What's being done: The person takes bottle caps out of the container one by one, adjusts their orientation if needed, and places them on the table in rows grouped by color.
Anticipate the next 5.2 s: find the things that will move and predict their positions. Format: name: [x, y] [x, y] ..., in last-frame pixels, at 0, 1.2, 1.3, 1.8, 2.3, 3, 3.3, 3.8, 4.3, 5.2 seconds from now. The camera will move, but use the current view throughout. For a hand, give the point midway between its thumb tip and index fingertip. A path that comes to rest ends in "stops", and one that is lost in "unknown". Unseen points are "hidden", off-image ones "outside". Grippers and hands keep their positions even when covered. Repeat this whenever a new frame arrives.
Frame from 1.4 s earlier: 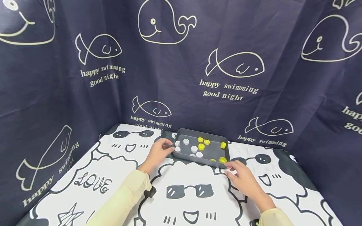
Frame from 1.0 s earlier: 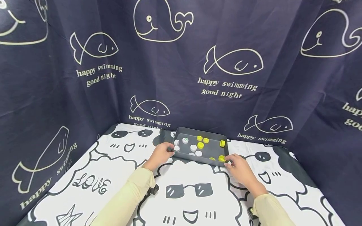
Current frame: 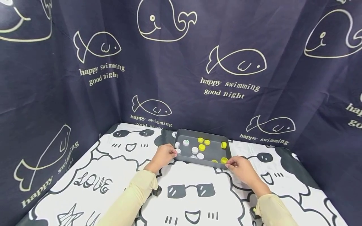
yellow bottle cap: [224, 161] [222, 161] [222, 161] [222, 160] [222, 161] [223, 157] [225, 155] [228, 156] [231, 162] [230, 183]
right hand: [231, 166] [229, 162] [229, 162] [228, 160] [227, 161] [225, 159] [229, 157] [232, 156] [235, 162] [235, 186]

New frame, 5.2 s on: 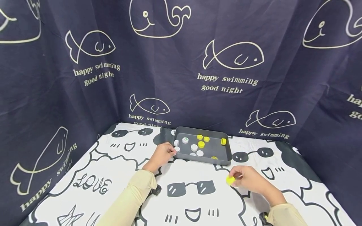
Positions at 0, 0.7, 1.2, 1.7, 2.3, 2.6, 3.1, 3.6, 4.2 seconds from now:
right hand: [235, 183] [236, 184] [236, 184] [239, 171] [234, 145] [231, 141] [229, 141] [226, 143] [226, 144]

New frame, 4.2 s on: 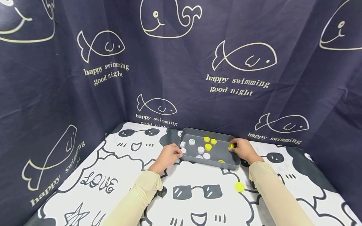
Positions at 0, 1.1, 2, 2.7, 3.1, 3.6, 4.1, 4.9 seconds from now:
yellow bottle cap: [231, 147] [235, 144] [238, 158] [229, 176] [229, 182] [230, 183] stops
right hand: [234, 147] [239, 145] [241, 161] [230, 179] [230, 184] [231, 188] [231, 188] [233, 167]

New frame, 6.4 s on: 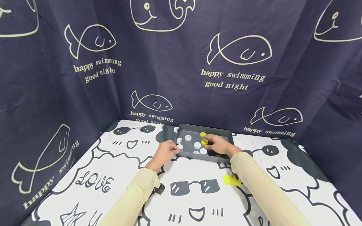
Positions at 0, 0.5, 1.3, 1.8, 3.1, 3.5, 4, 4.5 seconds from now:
yellow bottle cap: [205, 143] [207, 145] [211, 143] [216, 146] [218, 177] stops
right hand: [207, 142] [210, 147] [213, 144] [219, 148] [222, 180] stops

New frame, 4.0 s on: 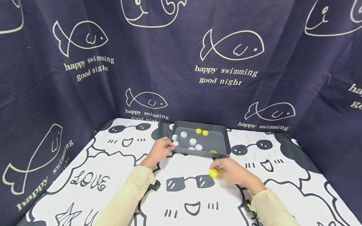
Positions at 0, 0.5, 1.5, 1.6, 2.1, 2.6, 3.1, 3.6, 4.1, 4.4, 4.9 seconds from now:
yellow bottle cap: [213, 152] [213, 152] [213, 152] [213, 152] [212, 151] [212, 151] [212, 148] [212, 146] [208, 161] [204, 169] [202, 172]
right hand: [218, 175] [217, 173] [216, 149] [215, 150] [215, 153] [217, 152] [218, 151] [214, 147] [211, 164] [208, 172] [207, 175]

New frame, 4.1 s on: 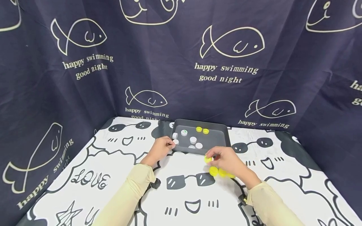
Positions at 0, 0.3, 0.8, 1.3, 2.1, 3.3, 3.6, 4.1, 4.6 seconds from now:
yellow bottle cap: [208, 159] [204, 167] [202, 170] stops
right hand: [211, 162] [208, 170] [207, 173] [206, 173] [209, 165] [217, 131] [213, 128] [208, 131] [210, 135]

